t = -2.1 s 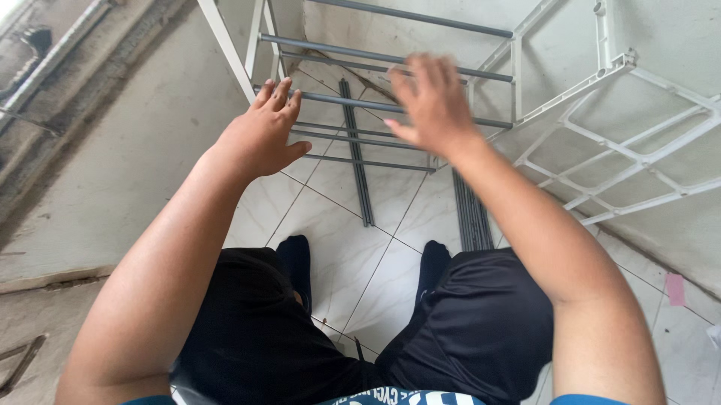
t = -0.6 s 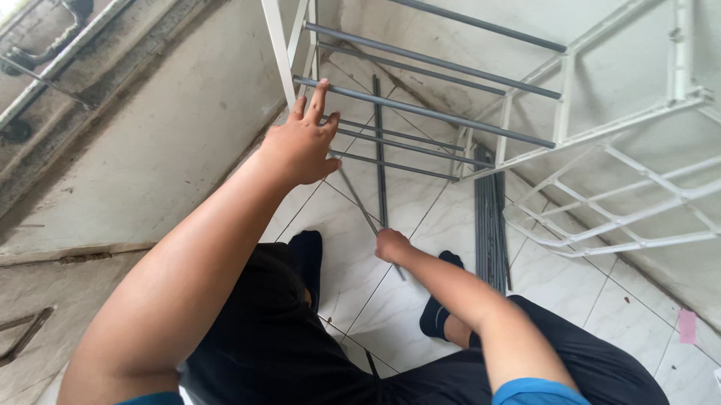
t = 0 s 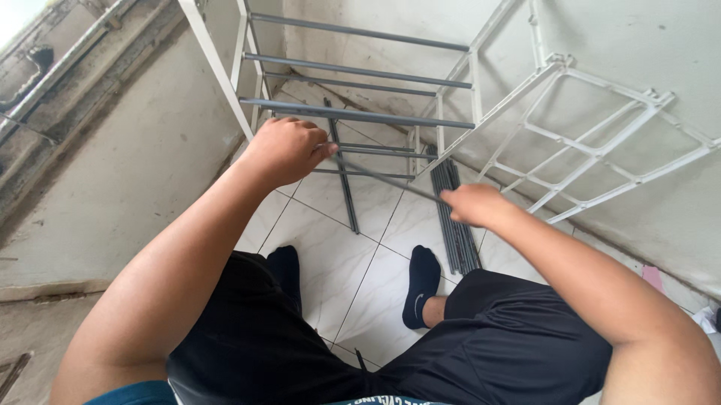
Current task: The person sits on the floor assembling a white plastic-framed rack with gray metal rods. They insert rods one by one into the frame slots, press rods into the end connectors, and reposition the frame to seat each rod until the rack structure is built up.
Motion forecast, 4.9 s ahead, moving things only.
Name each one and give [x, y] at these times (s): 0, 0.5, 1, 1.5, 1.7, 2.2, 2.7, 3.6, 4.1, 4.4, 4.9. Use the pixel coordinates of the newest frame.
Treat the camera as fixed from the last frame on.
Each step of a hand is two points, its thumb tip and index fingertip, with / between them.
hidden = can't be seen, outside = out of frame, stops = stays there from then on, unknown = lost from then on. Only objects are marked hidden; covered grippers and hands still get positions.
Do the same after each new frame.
white plastic rack with gray rods: [358, 92] [358, 92] [357, 90] [359, 104] [368, 120] [381, 144] [388, 156] [390, 148] [389, 147] [392, 148] [395, 148]
gray metal rod: [400, 185] [439, 134] [413, 107] [419, 123] [439, 142] [512, 176] [521, 132] [458, 86] [453, 95] stops
left hand: [334, 149]/[317, 148] [333, 112]/[315, 133] [308, 137]/[316, 64] [296, 141]/[315, 68] [303, 157]/[325, 84] [315, 193]/[321, 133] [331, 203]/[336, 141] [230, 50]/[251, 78] [249, 57]/[258, 85] [253, 58]/[259, 87] [257, 59]/[264, 88]
right hand: [456, 216]/[450, 201] [399, 152]/[408, 121] [377, 133]/[384, 73] [394, 141]/[390, 88] [405, 161]/[401, 105] [413, 204]/[428, 140] [414, 113]/[451, 100] [393, 83]/[395, 68] [392, 93]/[386, 79] [386, 94]/[382, 81] [387, 92]/[381, 79]

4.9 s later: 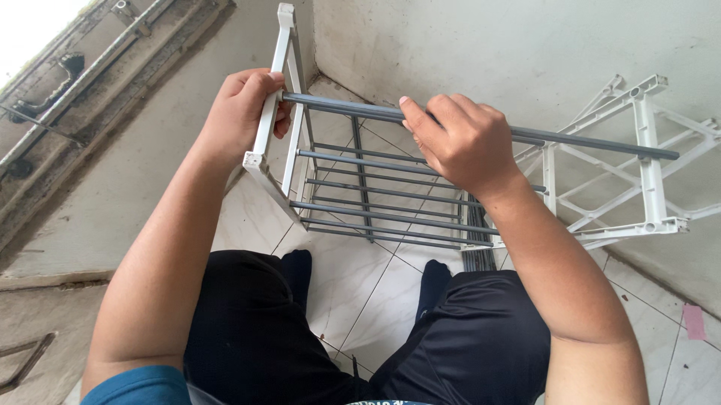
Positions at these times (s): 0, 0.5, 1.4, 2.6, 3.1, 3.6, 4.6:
right hand: [409, 117]/[403, 104] [405, 117]/[412, 106] [398, 117]/[410, 101] [391, 114]/[408, 109] [391, 111]/[402, 106] [393, 115]/[409, 110] [381, 112]/[401, 107]

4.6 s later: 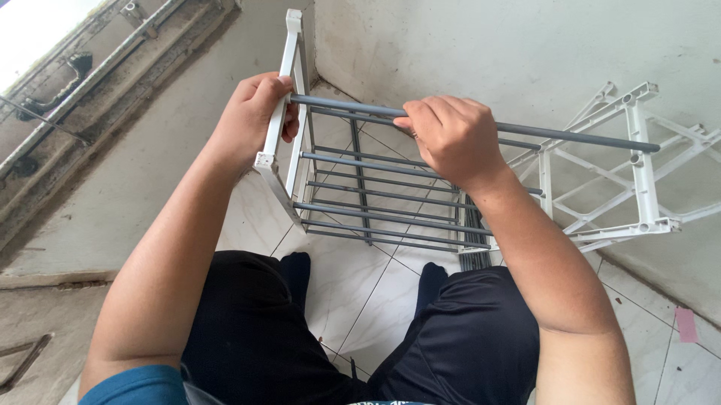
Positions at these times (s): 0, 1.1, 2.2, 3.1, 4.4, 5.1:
left hand: [285, 78]/[293, 106] [279, 58]/[289, 107] [279, 62]/[289, 110] [278, 75]/[292, 114] [275, 76]/[291, 106] [277, 64]/[292, 112]
right hand: [391, 116]/[410, 111] [389, 115]/[409, 113] [382, 111]/[395, 113] [370, 122]/[388, 121] [368, 117]/[385, 123] [363, 119]/[380, 124]

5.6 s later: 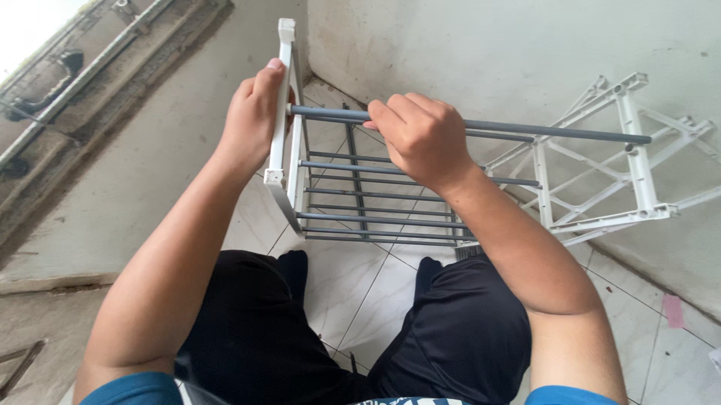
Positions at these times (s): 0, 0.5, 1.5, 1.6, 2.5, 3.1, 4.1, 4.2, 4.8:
white plastic rack with gray rods: [415, 178] [420, 180] [421, 179] [409, 173] [351, 157] [348, 162] [354, 159] stops
gray metal rod: [469, 125] [467, 126] [443, 120] [427, 113] [350, 84] [342, 94] [342, 102] stops
left hand: [274, 60]/[292, 107] [276, 62]/[290, 107] [264, 96]/[272, 110] [241, 89]/[251, 98] [151, 53]/[156, 57] [517, 108]/[545, 87] [508, 105]/[532, 94] [509, 108]/[529, 100] [511, 111]/[513, 100]
right hand: [364, 120]/[381, 118] [367, 119]/[378, 122] [632, 128]/[601, 148] [624, 118]/[591, 139] [552, 77]/[515, 97] [552, 84]/[522, 109] [546, 90]/[525, 111] stops

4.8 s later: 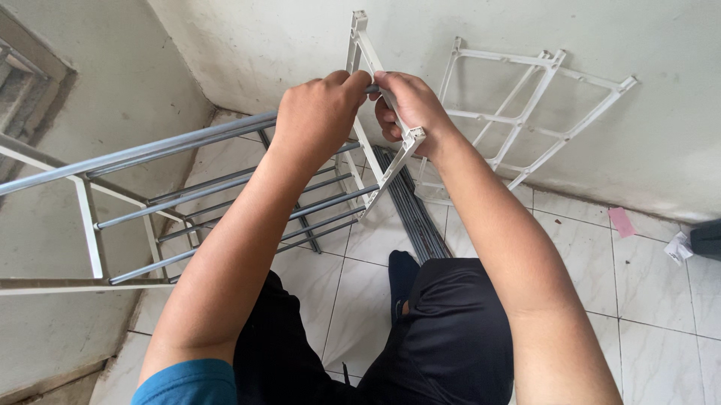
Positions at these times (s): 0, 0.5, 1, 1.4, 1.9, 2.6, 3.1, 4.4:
left hand: [358, 98]/[355, 88] [353, 103]/[340, 92] [348, 105]/[334, 95] [345, 109]/[328, 95] [334, 106]/[320, 91] [341, 113]/[330, 105] [339, 116]/[320, 97] [340, 116]/[316, 102]
right hand: [383, 70]/[376, 96] [388, 66]/[374, 99] [386, 67]/[374, 100] [385, 69]/[373, 98] [384, 64]/[371, 96] [376, 64]/[364, 89] [376, 67]/[363, 93] [374, 63]/[367, 84]

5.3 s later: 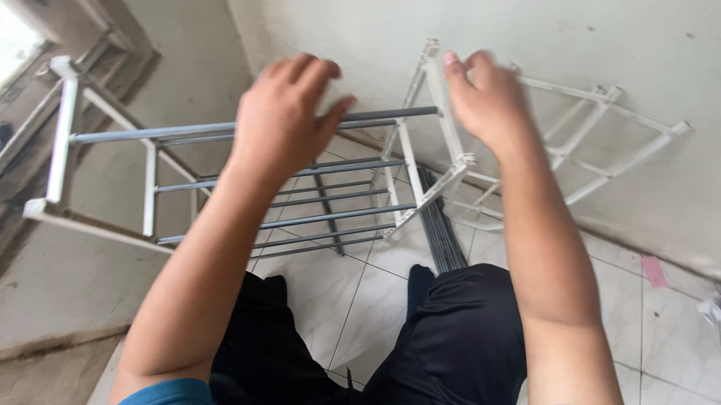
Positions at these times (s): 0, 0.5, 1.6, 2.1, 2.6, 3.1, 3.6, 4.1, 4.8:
white plastic rack with gray rods: [282, 177] [283, 174] [293, 155] [314, 154] stops
gray metal rod: [259, 125] [279, 117] [307, 95] [319, 88] [324, 84] [323, 86] [330, 87] [331, 94] [313, 90]
left hand: [347, 98]/[331, 74] outside [34, 39]/[96, 11] [140, 132]/[189, 142] [163, 145]/[199, 145] [163, 145]/[205, 153] [155, 121]/[201, 131] [166, 127]/[200, 132] [219, 268]/[195, 292]
right hand: [448, 55]/[464, 64] [284, 127]/[301, 119] [311, 95]/[326, 97] [281, 204]/[282, 187] [284, 201]/[299, 198] [282, 200]/[295, 198] [289, 154]/[297, 146] [288, 155]/[305, 162] [373, 177]/[396, 189]

